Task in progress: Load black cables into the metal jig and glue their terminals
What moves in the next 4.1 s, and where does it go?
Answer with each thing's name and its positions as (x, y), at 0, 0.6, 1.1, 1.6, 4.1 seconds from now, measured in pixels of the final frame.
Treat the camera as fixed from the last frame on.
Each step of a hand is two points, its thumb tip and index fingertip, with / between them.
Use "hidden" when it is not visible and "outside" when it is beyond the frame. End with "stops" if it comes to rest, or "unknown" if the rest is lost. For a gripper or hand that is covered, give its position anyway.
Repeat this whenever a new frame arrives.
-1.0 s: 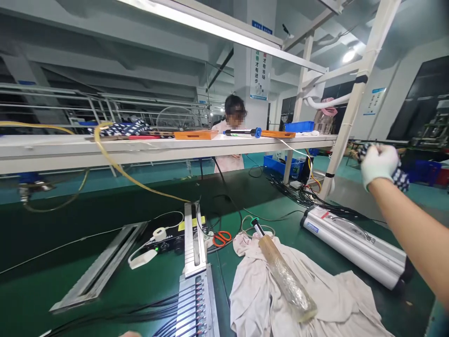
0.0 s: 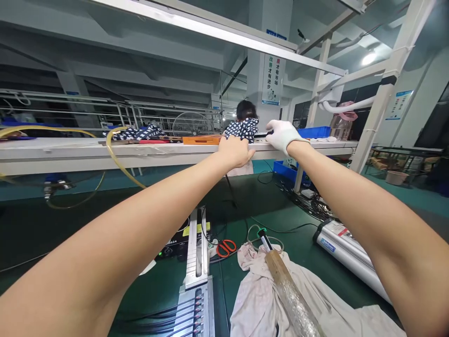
navy polka-dot cloth: (241, 130) (247, 124) (249, 129) (247, 130) hidden
white tube tool with blue tip: (264, 135) (286, 108) (296, 121) (304, 133) hidden
right hand: (270, 138)/(265, 130) (302, 96)/(299, 95) unknown

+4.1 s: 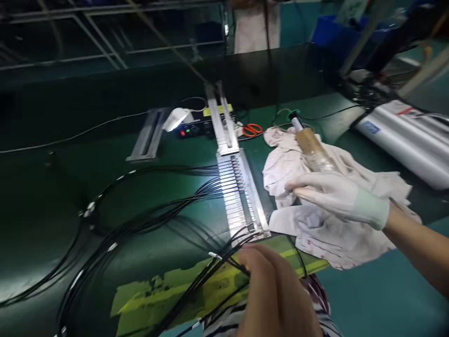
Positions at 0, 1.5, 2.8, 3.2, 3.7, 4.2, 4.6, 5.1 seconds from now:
black cable with metal terminal: hidden (193, 206) (195, 195) (185, 204) (165, 220) (177, 215) (180, 203) (185, 198)
left hand: (266, 323)/(291, 298) (221, 210)/(226, 202) (223, 200)/(233, 193) (218, 204)/(225, 200) (205, 220)/(207, 222) (216, 211)/(216, 211) (212, 204)/(225, 200) (210, 203)/(223, 198)
right hand: (295, 192)/(285, 192) (254, 180)/(249, 181) (254, 181)/(249, 182) (254, 180)/(250, 182) (257, 182)/(254, 182) unknown

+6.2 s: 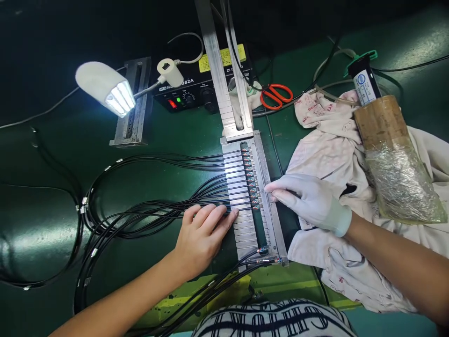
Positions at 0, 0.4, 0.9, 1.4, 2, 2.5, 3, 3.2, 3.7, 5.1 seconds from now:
black cable with metal terminal: (184, 210) (197, 211) (193, 211) (135, 221) (176, 243) (159, 229) (190, 219) (190, 221) (196, 216) (172, 230)
black cable with metal terminal: (200, 289) (200, 289) (200, 289) (200, 289) (200, 289) (200, 289) (200, 289) (200, 289) (200, 289) (179, 332)
left hand: (224, 222)/(237, 210) (237, 221)/(251, 209) (229, 218)/(244, 210) (183, 222)/(188, 217) (249, 252)/(255, 238) (200, 230)/(204, 224) (227, 229)/(239, 223) (228, 229)/(243, 219) (230, 224)/(244, 215) (207, 320)/(211, 310)
right hand: (273, 191)/(266, 190) (274, 190)/(265, 190) (274, 191)/(265, 189) (274, 191)/(266, 189) (254, 251)/(257, 240) (257, 230)/(261, 225) (269, 198)/(263, 197) stops

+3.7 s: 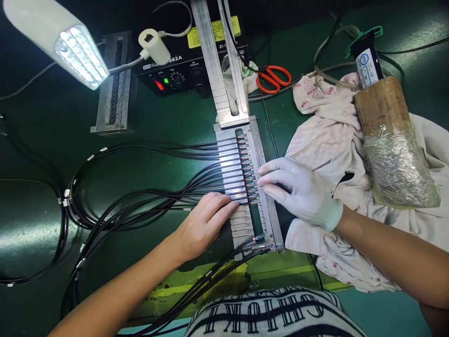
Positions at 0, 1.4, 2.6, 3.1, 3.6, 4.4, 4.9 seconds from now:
black cable with metal terminal: (189, 206) (163, 221) hidden hidden hidden hidden hidden
black cable with metal terminal: (196, 285) (174, 324) (153, 241) (176, 229) (182, 215) (177, 223) hidden
black cable with metal terminal: hidden outside (136, 287) (136, 287) hidden hidden (166, 247)
black cable with metal terminal: hidden outside (154, 256) stops
left hand: (225, 214)/(240, 204) (204, 307)/(207, 298) (183, 239)/(195, 232) (218, 222)/(225, 217) (219, 214)/(235, 203) (217, 227)/(231, 211) (221, 232)/(233, 224)
right hand: (265, 184)/(259, 184) (265, 184)/(260, 185) (265, 180)/(259, 165) stops

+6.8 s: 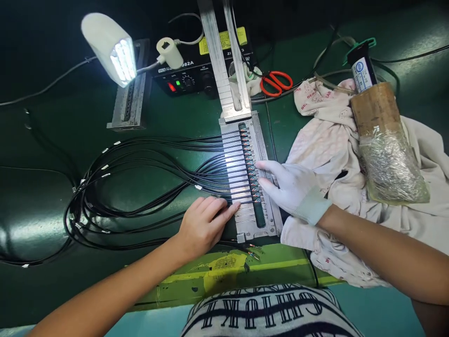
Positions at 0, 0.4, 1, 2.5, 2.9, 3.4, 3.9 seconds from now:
black cable with metal terminal: (160, 241) (160, 241) (185, 227) (190, 222) (184, 221) (184, 221) hidden
black cable with metal terminal: hidden hidden (160, 246) (160, 246) (170, 246) (180, 236) (191, 228)
left hand: (226, 214)/(242, 202) (239, 214)/(250, 206) (225, 226)/(237, 219) (246, 213)/(259, 204) (216, 242)/(221, 235) (225, 232)/(231, 230) (233, 222)/(247, 215)

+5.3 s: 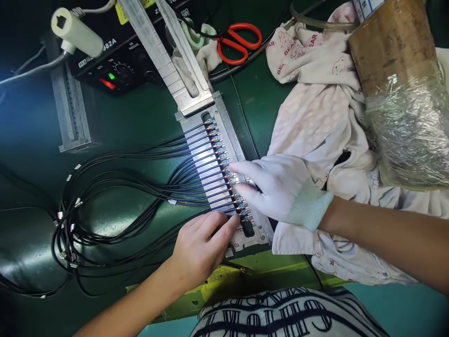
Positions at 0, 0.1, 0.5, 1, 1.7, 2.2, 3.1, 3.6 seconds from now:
black cable with metal terminal: (174, 239) (175, 238) (175, 234) (185, 229) (187, 235) (181, 239) stops
left hand: (228, 228)/(240, 218) (226, 230)/(239, 218) (225, 229)/(238, 219) (240, 216)/(245, 220) (237, 214)/(241, 221) (230, 232)/(243, 217) (230, 227)/(242, 215) (236, 219)/(241, 217)

